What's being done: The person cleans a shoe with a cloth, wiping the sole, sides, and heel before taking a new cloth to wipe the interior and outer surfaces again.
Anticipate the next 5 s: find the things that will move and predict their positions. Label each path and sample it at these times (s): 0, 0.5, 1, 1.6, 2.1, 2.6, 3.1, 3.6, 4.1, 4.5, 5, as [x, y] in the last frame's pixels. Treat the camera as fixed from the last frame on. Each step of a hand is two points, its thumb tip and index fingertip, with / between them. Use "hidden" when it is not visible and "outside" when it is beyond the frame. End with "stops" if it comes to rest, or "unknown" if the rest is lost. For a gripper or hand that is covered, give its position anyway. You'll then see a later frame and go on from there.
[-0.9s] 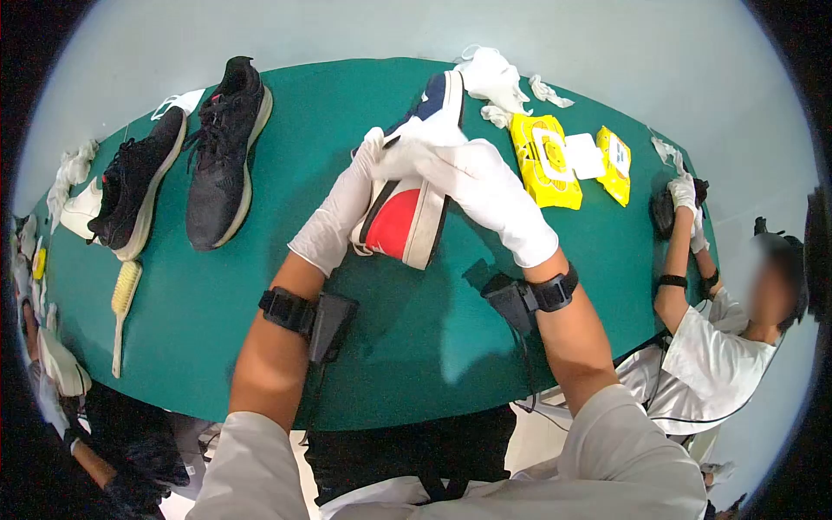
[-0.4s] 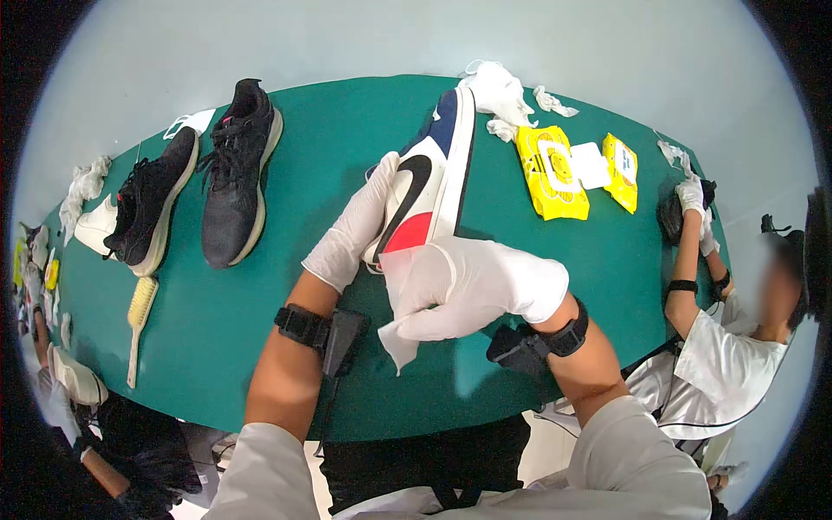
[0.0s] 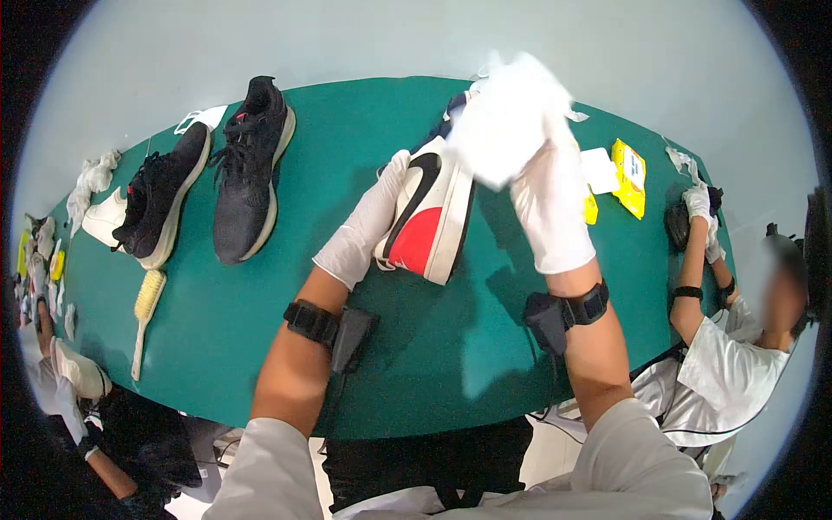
white wet wipe: [502, 120] [448, 146] [437, 207] [449, 350] [480, 102] [426, 205] [417, 344] [481, 105] [414, 253] [418, 364] [516, 115]
right hand: [558, 109]/[529, 93] [461, 166]/[442, 150] [452, 204]/[443, 200] [459, 295]/[434, 303] [494, 134]/[485, 101] [450, 210]/[442, 208] [422, 309]/[416, 311] [487, 141]/[475, 124] [432, 265]/[434, 268] [418, 350]/[435, 350] [517, 120]/[507, 98]

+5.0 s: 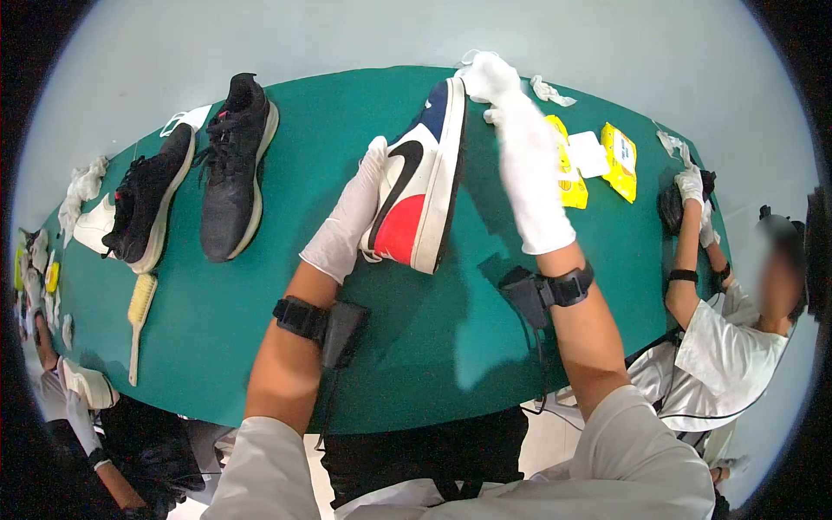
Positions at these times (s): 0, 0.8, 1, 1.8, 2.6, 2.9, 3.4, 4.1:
white wet wipe: [499, 99] [407, 248] [401, 273] [431, 165] [429, 262] [429, 268] [406, 258] [420, 318]
right hand: [500, 104]/[489, 82] [417, 277]/[418, 266] [420, 316]/[415, 319] [445, 196]/[436, 181] [439, 304]/[438, 278] [437, 325]/[452, 298] [426, 285]/[433, 266] [445, 318]/[439, 313]

